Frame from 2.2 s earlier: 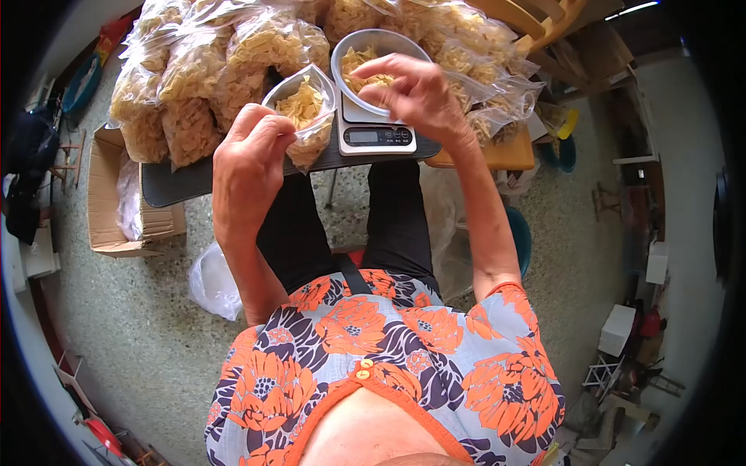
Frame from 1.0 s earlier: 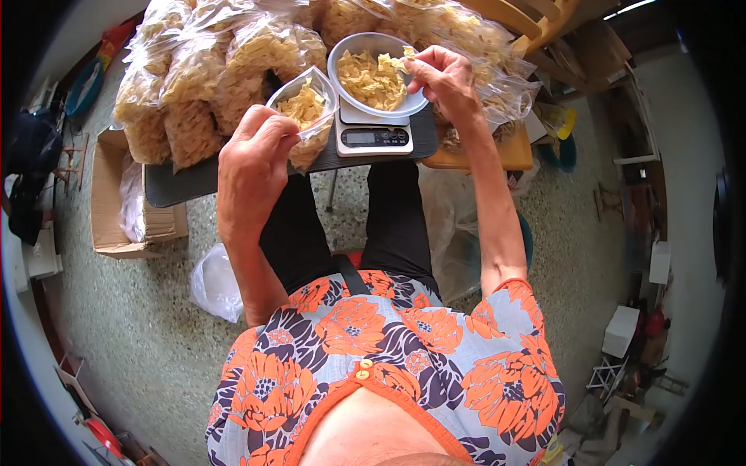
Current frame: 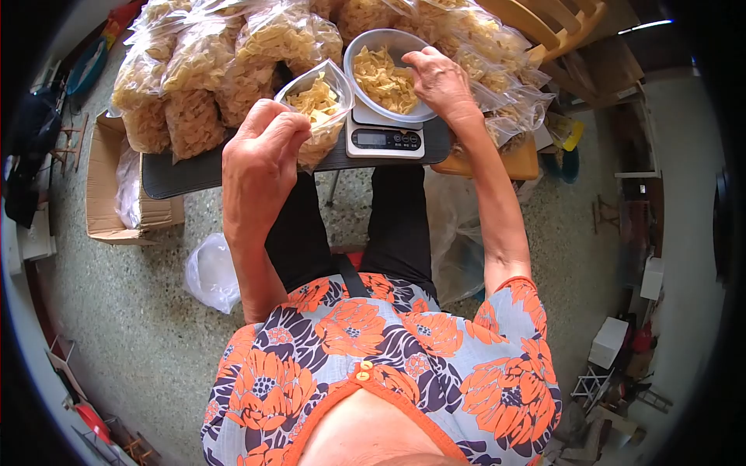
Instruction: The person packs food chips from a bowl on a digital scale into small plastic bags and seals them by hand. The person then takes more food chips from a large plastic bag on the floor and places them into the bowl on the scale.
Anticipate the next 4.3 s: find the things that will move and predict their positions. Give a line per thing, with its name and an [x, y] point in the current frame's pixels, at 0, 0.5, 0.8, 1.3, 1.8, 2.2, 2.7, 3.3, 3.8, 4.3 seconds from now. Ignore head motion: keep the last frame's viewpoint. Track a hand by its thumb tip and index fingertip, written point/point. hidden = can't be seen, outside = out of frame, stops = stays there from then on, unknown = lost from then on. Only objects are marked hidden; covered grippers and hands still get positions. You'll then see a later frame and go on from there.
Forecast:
pinch of yellow chips: hidden hidden hidden hidden hidden hidden [425, 54] [446, 45] [324, 87] hidden
right hand: [412, 67]/[407, 61] [426, 68]/[431, 63] [445, 64]/[440, 58] [424, 63]/[427, 53] [431, 64]/[434, 66] [415, 78]/[419, 77] [431, 59]/[431, 62] [445, 46]/[444, 50] [337, 92]/[345, 85] [438, 68]/[441, 57]

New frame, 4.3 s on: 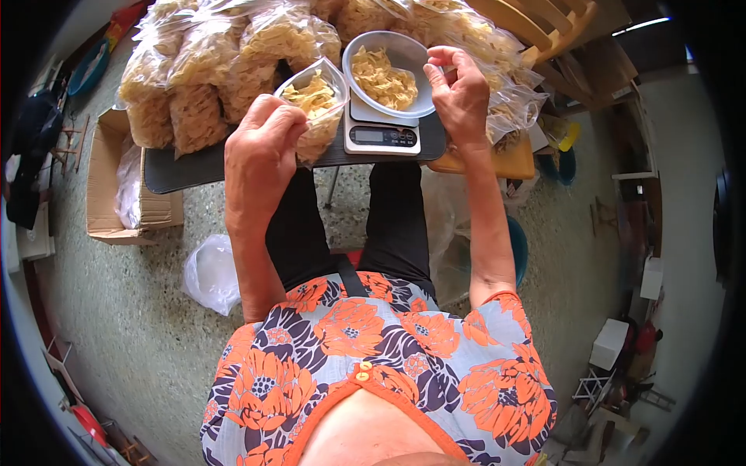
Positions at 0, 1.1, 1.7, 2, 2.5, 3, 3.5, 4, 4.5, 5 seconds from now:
right hand: [431, 64]/[434, 55] [411, 83]/[415, 80] [428, 61]/[425, 64] [428, 59]/[422, 60] [344, 117]/[338, 80] [318, 162]/[307, 127] [394, 86]/[387, 69] [400, 74]/[396, 59] [410, 65]/[407, 60] [412, 59]/[408, 46]

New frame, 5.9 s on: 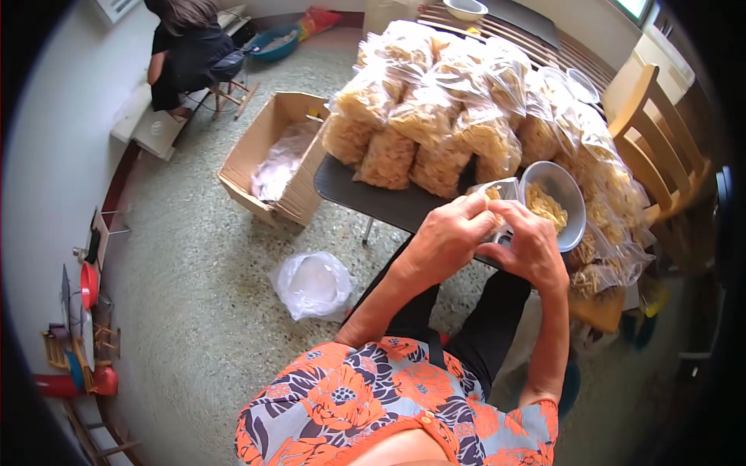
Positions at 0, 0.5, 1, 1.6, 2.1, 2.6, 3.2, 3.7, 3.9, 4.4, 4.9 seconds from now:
small clear zip bag of chips: [495, 206] [503, 215] [505, 216] [507, 218] [501, 218] [502, 213] [502, 213] [501, 212] [501, 213] [503, 216] [494, 215]
pinch of yellow chips: hidden hidden hidden [573, 200] [504, 197] hidden hidden hidden hidden hidden hidden
pinch of yellow chips: hidden hidden hidden hidden hidden hidden hidden hidden [555, 207] [538, 203] hidden
right hand: [482, 247]/[493, 205] [577, 214]/[577, 210] [555, 216]/[557, 207] [582, 208]/[577, 205] [520, 212]/[518, 202] [478, 249]/[488, 220] [561, 220]/[560, 213] [551, 213]/[549, 209] [566, 203]/[565, 199] [556, 207]/[559, 199] [497, 231]/[502, 211]

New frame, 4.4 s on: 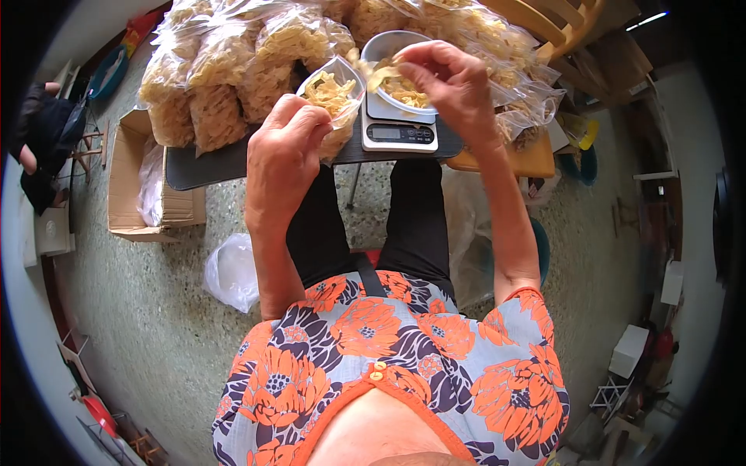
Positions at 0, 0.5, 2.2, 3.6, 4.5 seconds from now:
right hand: [399, 67]/[400, 58] [329, 124]/[330, 101] [438, 80]/[435, 73] [336, 163]/[329, 107] [414, 79]/[408, 74]

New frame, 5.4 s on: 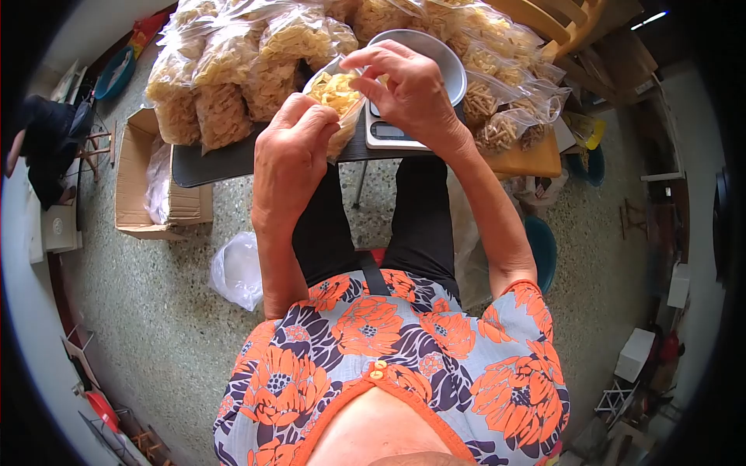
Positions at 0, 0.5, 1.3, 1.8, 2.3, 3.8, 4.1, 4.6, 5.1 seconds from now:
pinch of yellow chips: hidden hidden hidden [421, 65] [363, 79] hidden hidden hidden hidden
pinch of yellow chips: hidden hidden hidden hidden hidden hidden hidden [418, 61] [413, 45]
left hand: [336, 125]/[333, 119] [331, 128]/[330, 122] [322, 122]/[319, 116] [317, 123]/[317, 118] [335, 127]/[334, 124] [331, 123]/[328, 117] stops
right hand: [357, 81]/[347, 65] [340, 157]/[320, 104] [387, 66]/[378, 62] [416, 45]/[416, 45] [368, 58]/[366, 52] [411, 72]/[415, 66] [410, 76]/[411, 71] [426, 55]/[427, 54] [415, 48]/[415, 41]

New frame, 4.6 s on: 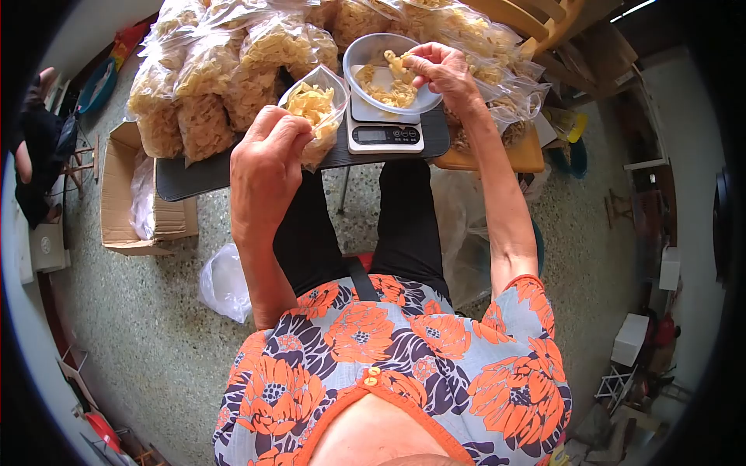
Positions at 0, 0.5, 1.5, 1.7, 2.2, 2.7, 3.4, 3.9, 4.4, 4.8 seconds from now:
small clear zip bag of chips: [316, 114] [320, 115] [300, 108] [307, 106] [306, 107] [305, 105] [305, 113] [307, 110] [312, 109] [316, 108]
pinch of yellow chips: [397, 64] [393, 48] hidden hidden hidden hidden hidden hidden hidden hidden
pinch of yellow chips: hidden hidden hidden hidden [380, 77] [393, 58] [305, 99] hidden hidden hidden
pinch of yellow chips: hidden hidden hidden hidden hidden hidden hidden hidden [389, 90] [402, 72]
right hand: [405, 58]/[407, 57] [395, 52]/[395, 45] [385, 85]/[387, 80] [381, 85]/[383, 79] [389, 72]/[388, 67] [401, 50]/[395, 52] [325, 106]/[308, 92] [381, 71]/[376, 50] [398, 92]/[388, 81] [408, 55]/[401, 51]

